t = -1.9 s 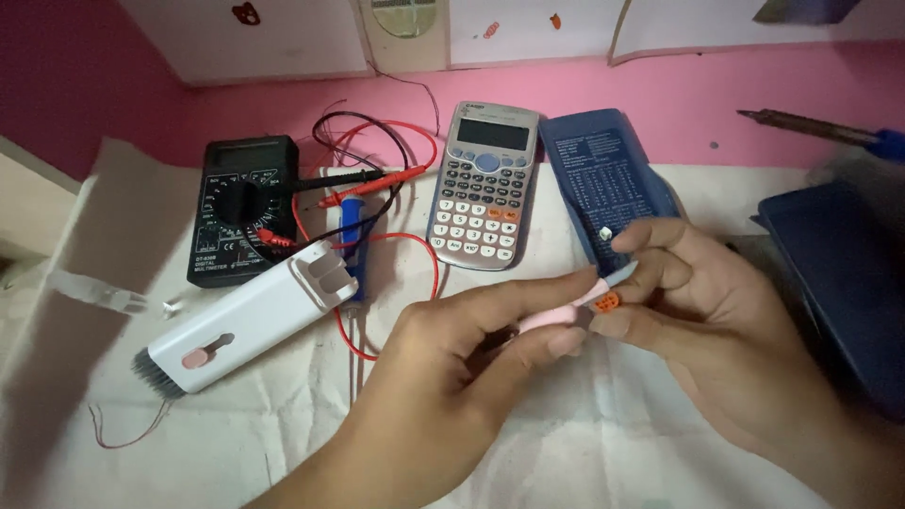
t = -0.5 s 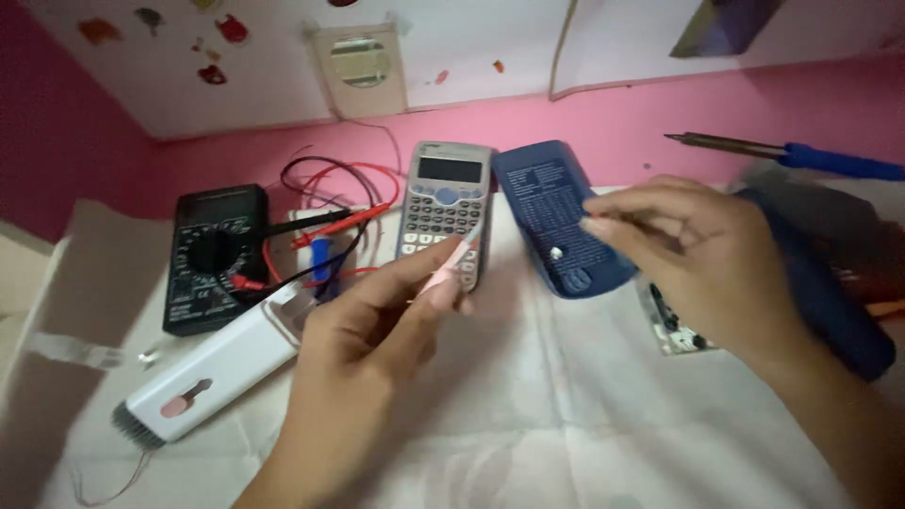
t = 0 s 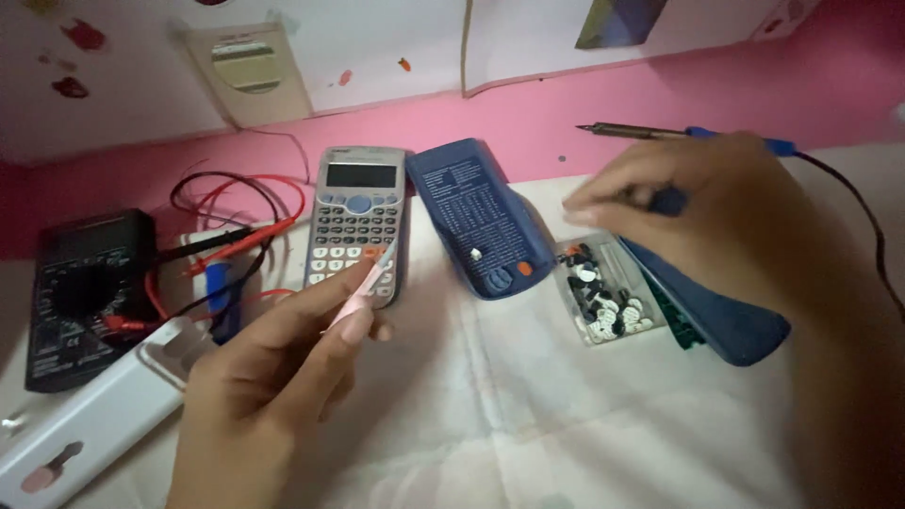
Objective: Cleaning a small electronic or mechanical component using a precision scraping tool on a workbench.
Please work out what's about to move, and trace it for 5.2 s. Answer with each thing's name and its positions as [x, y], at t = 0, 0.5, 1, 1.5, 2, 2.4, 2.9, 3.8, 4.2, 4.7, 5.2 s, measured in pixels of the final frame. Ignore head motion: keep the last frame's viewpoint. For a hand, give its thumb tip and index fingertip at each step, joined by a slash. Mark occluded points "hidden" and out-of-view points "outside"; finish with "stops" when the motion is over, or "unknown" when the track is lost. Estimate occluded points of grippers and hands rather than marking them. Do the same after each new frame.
pink cleaning pen with gray tip: [362, 291] [367, 294] [536, 315] [562, 325] [553, 343] [563, 354] [569, 354] [551, 344] [556, 352] [553, 347] [535, 325]
white number 8 calculator key: hidden [579, 265] [558, 309] [576, 323] [593, 322] stops
left hand: [359, 323]/[370, 258] [366, 324]/[379, 272] [526, 356]/[553, 298] [544, 356]/[587, 302] [559, 374]/[581, 301] [568, 388]/[583, 332] [576, 387]/[597, 335] [552, 375]/[578, 318] [555, 380]/[580, 322] [551, 371]/[576, 318] [537, 351]/[555, 300]
right hand: [584, 216]/[576, 214] [594, 260]/[589, 272] [562, 331]/[560, 317] [591, 326]/[578, 282] [596, 340]/[587, 317] [592, 347]/[609, 290] [589, 349]/[599, 281] [597, 339]/[606, 280] [596, 339]/[607, 278] [593, 337]/[601, 273] [595, 343]/[604, 263]

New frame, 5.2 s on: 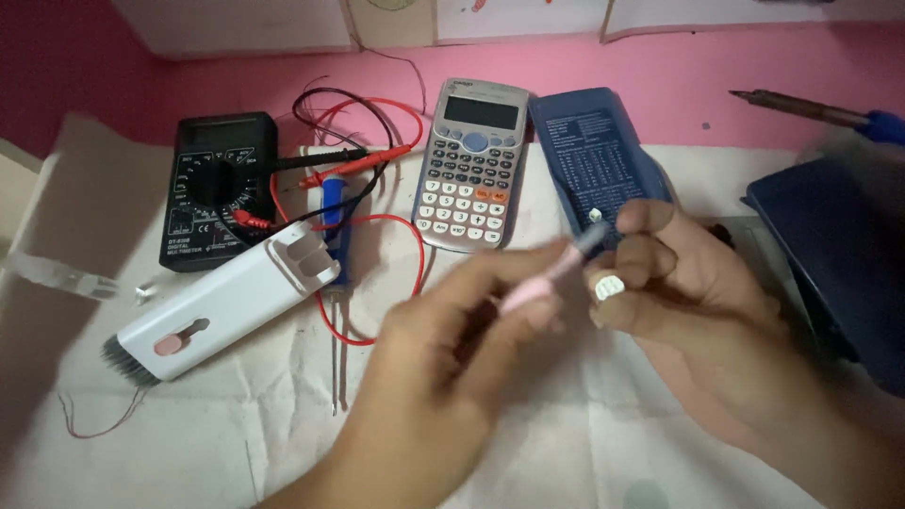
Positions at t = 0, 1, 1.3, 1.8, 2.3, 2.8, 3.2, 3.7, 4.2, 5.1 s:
pink cleaning pen with gray tip: [546, 281] [581, 311] [568, 302] [586, 319] [584, 320] [579, 309] [578, 309] [586, 318] [560, 295] [566, 296]
white number 8 calculator key: [608, 287] [620, 294] [602, 289] [618, 294] [617, 297] [609, 302] [609, 305] [612, 307] [602, 284] [593, 291]
left hand: [548, 309]/[568, 257] [581, 340]/[607, 283] [575, 328]/[600, 275] [587, 349]/[605, 312] [583, 346]/[611, 296] [578, 333]/[606, 281] [582, 337]/[608, 280] [592, 347]/[610, 301] [568, 329]/[592, 273] [571, 323]/[598, 262]
right hand: [604, 310]/[617, 226] [610, 310]/[620, 232] [603, 310]/[611, 228] [606, 314]/[609, 233] [607, 314]/[613, 232] [607, 320]/[612, 235] [607, 320]/[614, 236] [609, 324]/[618, 234] [609, 303]/[607, 233] [599, 315]/[607, 286]

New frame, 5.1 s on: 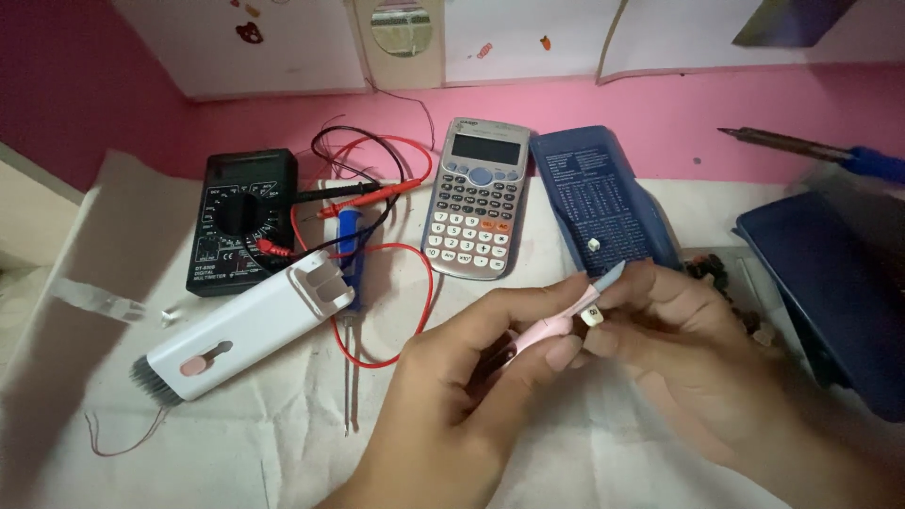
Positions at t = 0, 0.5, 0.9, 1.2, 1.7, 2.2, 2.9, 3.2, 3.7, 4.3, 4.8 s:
pink cleaning pen with gray tip: [563, 320] [569, 328] [581, 338] [581, 336] [562, 321] [566, 327] [566, 327] [568, 326] [569, 326] [573, 328] [573, 335]
left hand: [567, 343]/[591, 289] [572, 354]/[593, 302] [580, 362]/[602, 308] [582, 367]/[597, 316] [564, 348]/[582, 292] [573, 356]/[589, 304] [573, 356]/[591, 300] [576, 355]/[587, 303] [577, 356]/[590, 303] [577, 356]/[596, 306] [579, 366]/[595, 312]
right hand: [597, 338]/[604, 311] [606, 343]/[631, 315] [601, 341]/[613, 300] [602, 336]/[606, 296] [594, 331]/[587, 304] [604, 316]/[622, 259] [601, 324]/[634, 260] [600, 324]/[633, 259] [609, 313]/[638, 257] [599, 320]/[588, 300] [600, 328]/[602, 327]

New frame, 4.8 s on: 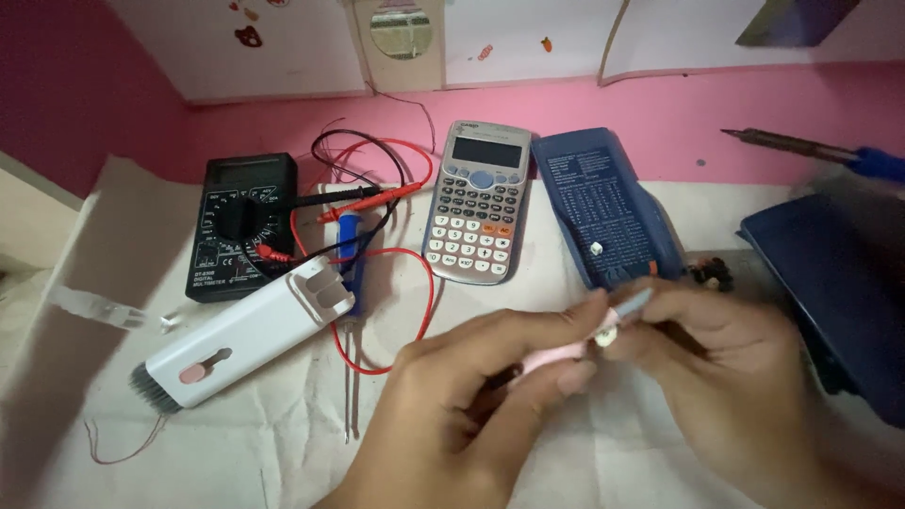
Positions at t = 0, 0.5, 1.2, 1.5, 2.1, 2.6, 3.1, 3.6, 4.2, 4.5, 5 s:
pink cleaning pen with gray tip: [580, 345] [582, 345] [583, 347] [583, 343] [579, 345] [570, 340] [572, 342] [595, 358] [554, 319] [574, 338] [566, 326]
white number 8 calculator key: [605, 335] [606, 339] [608, 343] [607, 340] [605, 334] [603, 329] [607, 335] [609, 321] [612, 304] [611, 323] [602, 318]
left hand: [586, 377]/[602, 322] [588, 374]/[610, 312] [593, 381]/[607, 326] [594, 378]/[608, 320] [582, 374]/[604, 314] [571, 365]/[594, 319] [579, 374]/[601, 332] [599, 387]/[619, 338] [557, 348]/[578, 284] [576, 360]/[599, 305] [560, 350]/[581, 312]
right hand: [606, 334]/[607, 333] [615, 319]/[606, 320] [617, 338]/[606, 322] [608, 332]/[606, 334] [609, 316]/[594, 310] [607, 330]/[601, 325] [613, 333]/[609, 328] [615, 332]/[615, 334] [618, 326]/[610, 298] [601, 340]/[596, 325] [601, 346]/[598, 325]

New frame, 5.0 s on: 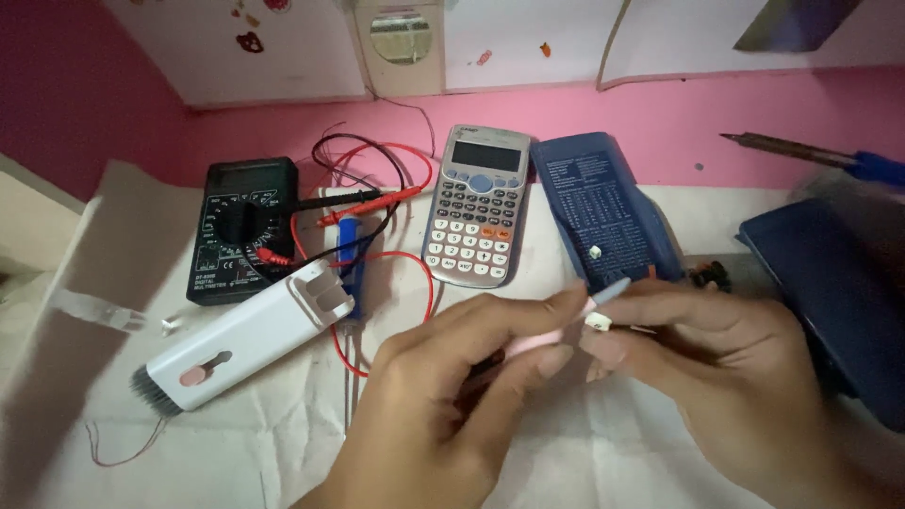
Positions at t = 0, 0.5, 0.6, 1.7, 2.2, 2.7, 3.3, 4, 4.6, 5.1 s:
pink cleaning pen with gray tip: [559, 329] [560, 333] [560, 334] [570, 347] [572, 350] [579, 357] [538, 312] [584, 354] [544, 304] [538, 318]
white number 8 calculator key: [597, 321] [594, 316] [589, 319] [599, 330] [598, 340] [601, 344] [596, 341] [617, 345] [571, 335] hidden
left hand: [553, 353]/[574, 315] [562, 358]/[584, 302] [564, 359]/[587, 305] [572, 369]/[594, 338] [572, 378]/[598, 324] [586, 386]/[608, 326] [542, 340]/[562, 282] [591, 388]/[615, 329] [545, 339]/[560, 279] [550, 346]/[562, 298]
right hand: [596, 348]/[592, 327] [600, 338]/[584, 314] [605, 338]/[581, 304] [599, 344]/[603, 265] [596, 354]/[597, 271] [597, 354]/[596, 278] [591, 370]/[593, 329] [605, 369]/[621, 339] [573, 367]/[555, 322] [557, 355]/[557, 324]

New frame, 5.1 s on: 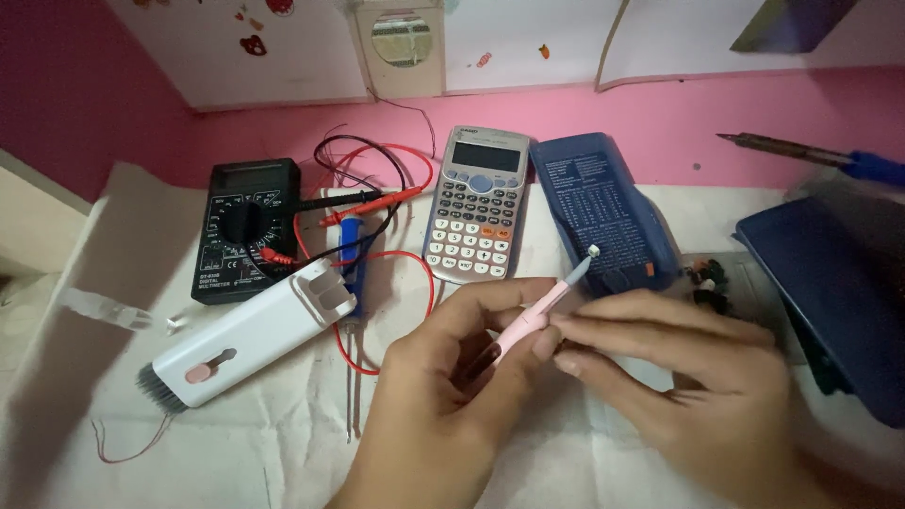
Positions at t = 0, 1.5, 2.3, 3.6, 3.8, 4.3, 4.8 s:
pink cleaning pen with gray tip: [537, 314] [560, 327] [468, 244] [478, 260] [479, 267] [473, 268] [529, 299]
white number 8 calculator key: hidden [618, 289] [664, 281] [664, 281] [664, 281] [664, 281] hidden
small black calculator key: hidden hidden hidden hidden hidden [712, 271] [605, 288]
left hand: [549, 342]/[561, 295] [568, 366]/[579, 328] [478, 270]/[480, 222] [517, 291]/[520, 239] [513, 294]/[515, 240] [492, 302]/[495, 250] [534, 328]/[542, 277]
right hand: [556, 352]/[556, 320] [626, 306]/[628, 220] [712, 205]/[734, 213] [725, 252]/[725, 247] [718, 259]/[713, 254] [702, 281]/[689, 272] [621, 292]/[598, 274]

